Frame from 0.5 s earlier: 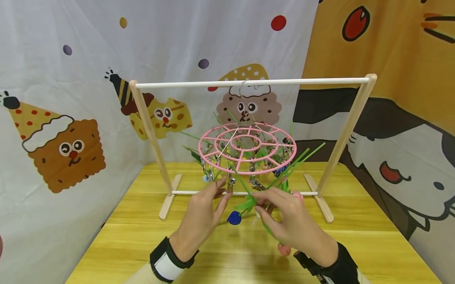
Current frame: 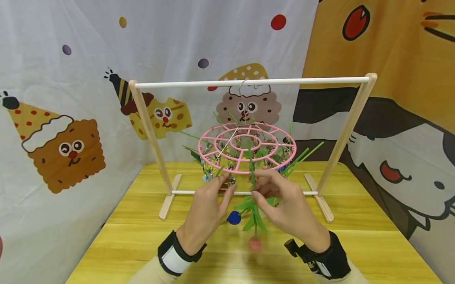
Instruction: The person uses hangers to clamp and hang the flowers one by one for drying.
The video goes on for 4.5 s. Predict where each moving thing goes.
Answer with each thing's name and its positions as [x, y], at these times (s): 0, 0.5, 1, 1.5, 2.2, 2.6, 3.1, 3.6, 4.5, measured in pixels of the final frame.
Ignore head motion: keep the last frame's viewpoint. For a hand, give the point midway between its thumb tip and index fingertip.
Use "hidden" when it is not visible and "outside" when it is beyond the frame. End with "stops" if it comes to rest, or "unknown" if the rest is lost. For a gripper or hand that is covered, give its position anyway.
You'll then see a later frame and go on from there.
pink tulip: [254, 205] [249, 200] [247, 196] [244, 196] [244, 195] [245, 195] [245, 194] [245, 192] [242, 192]
right hand: [255, 187] [255, 178] [252, 189] [251, 191] stops

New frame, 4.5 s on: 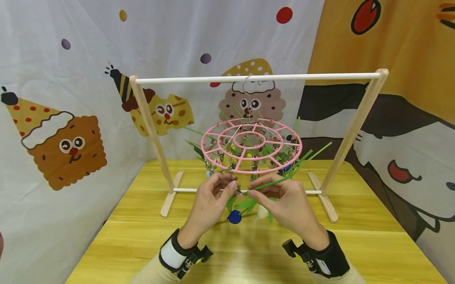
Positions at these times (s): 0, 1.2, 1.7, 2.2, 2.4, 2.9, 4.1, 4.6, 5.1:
pink tulip: [245, 192] [231, 190] [221, 191] [215, 188] [214, 187] stops
pink rose: hidden [267, 213] [267, 213] [267, 213] [267, 213] [267, 213] [276, 213] [277, 226] [284, 231]
left hand: [239, 182] [232, 179] [227, 176] [220, 173] [218, 171] [213, 169] [216, 201] [227, 227] [234, 243]
right hand: [253, 192] [266, 210] [273, 217] [281, 218] [284, 215] [285, 210] [271, 217] [280, 228] [285, 235]

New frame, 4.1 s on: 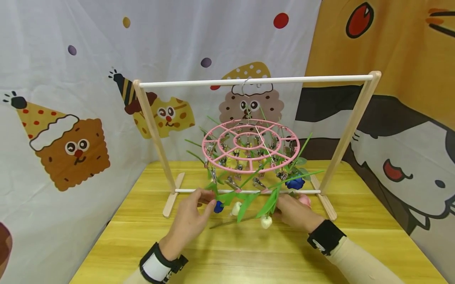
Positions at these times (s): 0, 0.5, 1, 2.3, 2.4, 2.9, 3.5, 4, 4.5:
pink rose: [275, 211] [276, 223] [282, 227] [289, 232] [288, 232] [291, 222] [298, 208] [307, 205] [296, 201]
left hand: [217, 199] [228, 225] [235, 241] [241, 235] [241, 234] [237, 210] [225, 175] [216, 170] [203, 166]
right hand: [270, 216] [279, 226] [285, 232] [263, 238] [261, 238] [266, 225] [276, 211] [293, 200] [300, 195]

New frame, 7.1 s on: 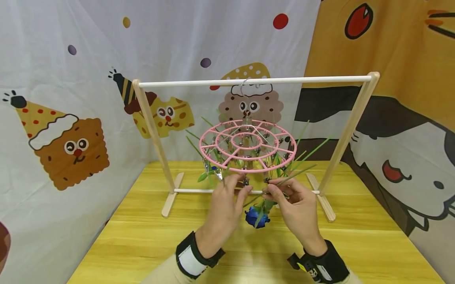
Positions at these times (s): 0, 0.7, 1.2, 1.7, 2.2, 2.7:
pink rose: [262, 195] [255, 192] [253, 192] [254, 191] [256, 190] [256, 186]
left hand: [251, 182] [240, 183] [238, 184] [241, 184] [244, 183] [241, 185]

